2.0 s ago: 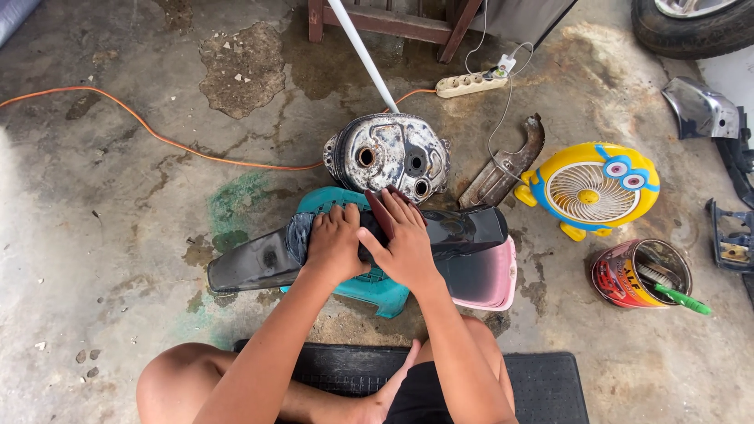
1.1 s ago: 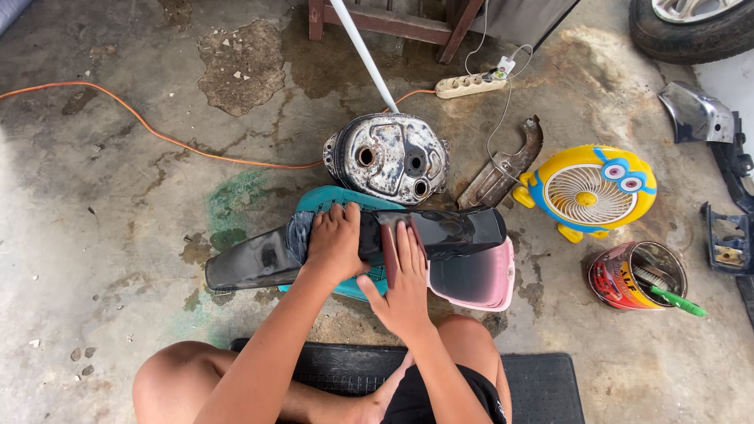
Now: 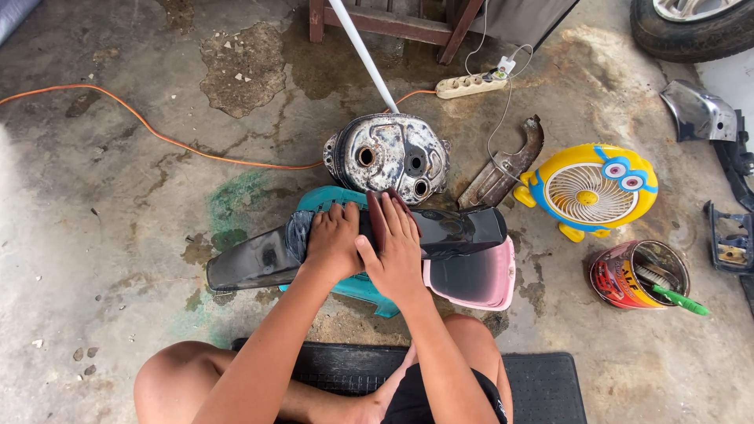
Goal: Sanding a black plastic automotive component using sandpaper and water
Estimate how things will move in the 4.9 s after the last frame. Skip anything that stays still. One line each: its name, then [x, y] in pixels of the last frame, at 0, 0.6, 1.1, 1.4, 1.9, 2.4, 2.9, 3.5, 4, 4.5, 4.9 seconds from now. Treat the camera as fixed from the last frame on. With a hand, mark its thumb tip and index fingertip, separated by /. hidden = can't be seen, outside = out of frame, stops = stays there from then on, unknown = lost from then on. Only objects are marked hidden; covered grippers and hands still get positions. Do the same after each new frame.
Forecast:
folded maroon sandpaper: [385, 213] [383, 206] [396, 246] [399, 231] [393, 239] [404, 235] [386, 208] [382, 229] [387, 217] [399, 231] [392, 216]
left hand: [361, 252]/[353, 211] [362, 263]/[354, 215] [362, 262]/[352, 212] [357, 253]/[351, 209] [356, 245]/[351, 212] [358, 253]/[352, 210] [358, 263]/[352, 211] [355, 229]/[349, 215] [359, 256]/[352, 211] [359, 257]/[351, 209] [365, 255]/[352, 208]
right hand: [354, 239]/[371, 198] [363, 213]/[371, 199] [358, 279]/[384, 233] [354, 258]/[385, 215] [348, 270]/[382, 226] [362, 258]/[398, 218] [353, 227]/[370, 194] [343, 265]/[367, 214] [357, 240]/[374, 204] [359, 264]/[384, 220] [363, 246]/[379, 207]

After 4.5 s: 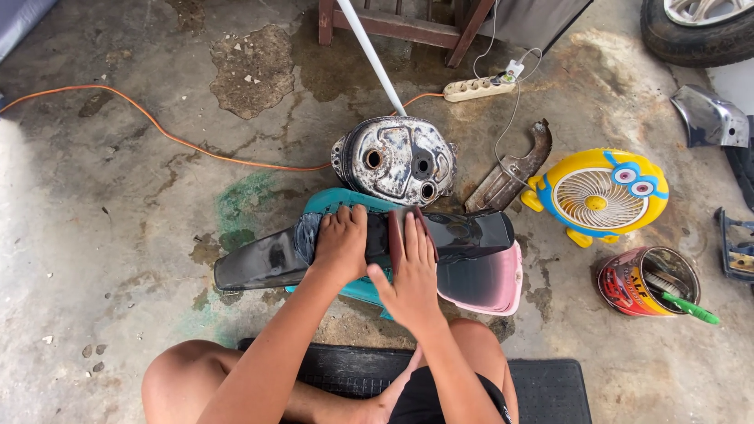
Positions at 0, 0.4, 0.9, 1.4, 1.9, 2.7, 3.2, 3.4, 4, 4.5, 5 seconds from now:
folded maroon sandpaper: [408, 234] [401, 219] [407, 238] [399, 215] [406, 250] [395, 204] [407, 256] [406, 252] [401, 217] [404, 235] [405, 226]
right hand: [367, 267]/[393, 224] [372, 249]/[388, 210] [370, 270]/[395, 227] [369, 236]/[385, 201] [363, 287]/[396, 243] [364, 218]/[379, 188] [363, 294]/[397, 247] [367, 287]/[396, 240] [363, 247]/[387, 206] [372, 267]/[392, 226] [367, 260]/[393, 220]

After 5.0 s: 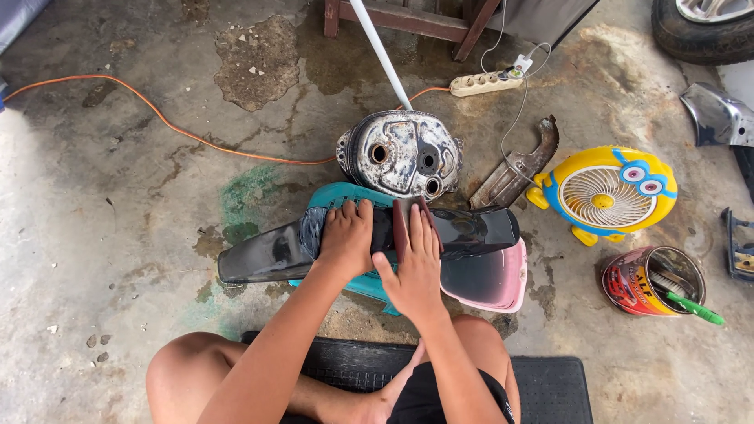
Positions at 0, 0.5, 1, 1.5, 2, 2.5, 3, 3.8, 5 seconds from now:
folded maroon sandpaper: [411, 221] [408, 260] [400, 202] [395, 198] [402, 247] [399, 198] [404, 226] [410, 213] [409, 216]
right hand: [372, 256]/[398, 216] [368, 294]/[398, 249] [368, 224]/[385, 190] [360, 212]/[377, 186] [360, 291]/[390, 242] [367, 212]/[380, 195] [362, 272]/[391, 219] [374, 240]/[396, 205] [369, 245]/[396, 207]

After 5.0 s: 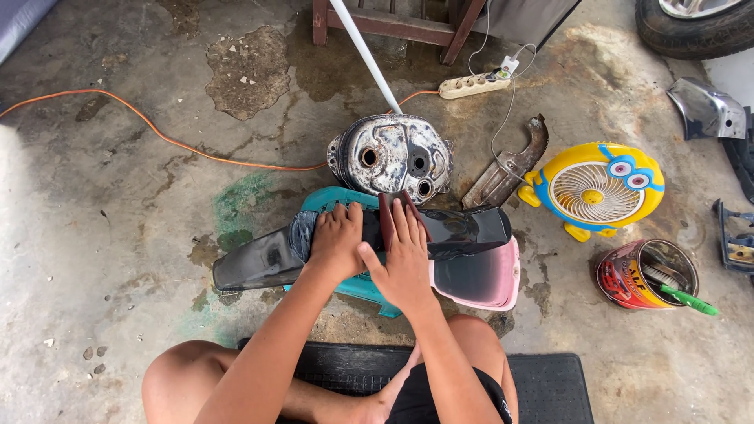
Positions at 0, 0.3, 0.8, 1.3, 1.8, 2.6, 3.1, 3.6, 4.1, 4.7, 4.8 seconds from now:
folded maroon sandpaper: [398, 217] [400, 242] [401, 227] [398, 220] [390, 248] [398, 249] [402, 224] [399, 211] [404, 241] [409, 236] [419, 224]
right hand: [360, 247]/[385, 209] [360, 285]/[388, 238] [358, 262]/[387, 219] [358, 253]/[384, 212] [347, 293]/[376, 240] [355, 291]/[386, 244] [361, 258]/[387, 217] [366, 234]/[385, 203] [366, 273]/[393, 235] [373, 259]/[398, 226] [386, 241]/[412, 212]

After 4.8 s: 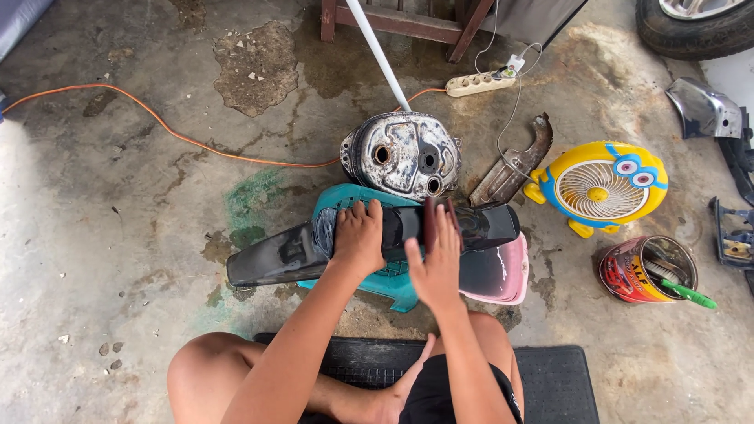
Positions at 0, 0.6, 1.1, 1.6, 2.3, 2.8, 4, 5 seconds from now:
folded maroon sandpaper: [439, 220] [456, 217] [451, 217] [437, 219] [440, 225] [416, 223] [437, 219] [427, 227]
right hand: [408, 237]/[431, 209] [438, 226]/[454, 207] [431, 228]/[446, 206] [415, 235]/[435, 208] [408, 237]/[435, 213] [380, 248]/[405, 214] [405, 221]/[431, 206] [388, 240]/[420, 211]

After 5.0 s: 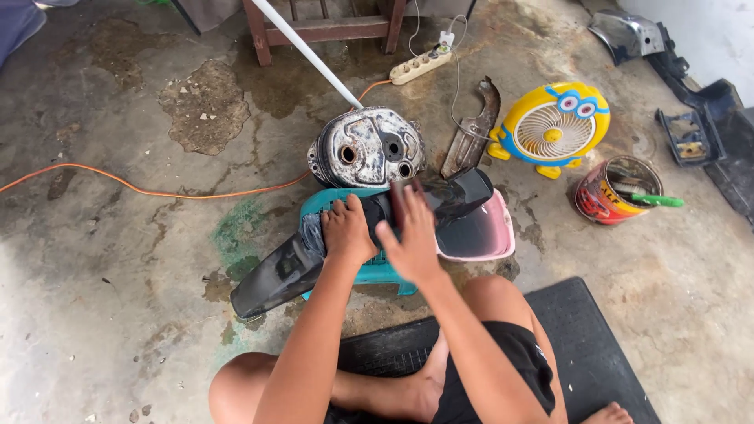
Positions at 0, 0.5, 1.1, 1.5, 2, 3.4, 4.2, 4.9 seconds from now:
folded maroon sandpaper: [406, 203] [425, 192] [432, 189] [411, 198] [415, 195] [399, 209] [424, 197] [398, 199]
right hand: [375, 224]/[396, 191] [403, 209]/[417, 183] [411, 204]/[425, 176] [393, 225]/[402, 189] [400, 221]/[410, 186] [371, 250]/[387, 205] [398, 221]/[422, 188] [386, 230]/[392, 195]

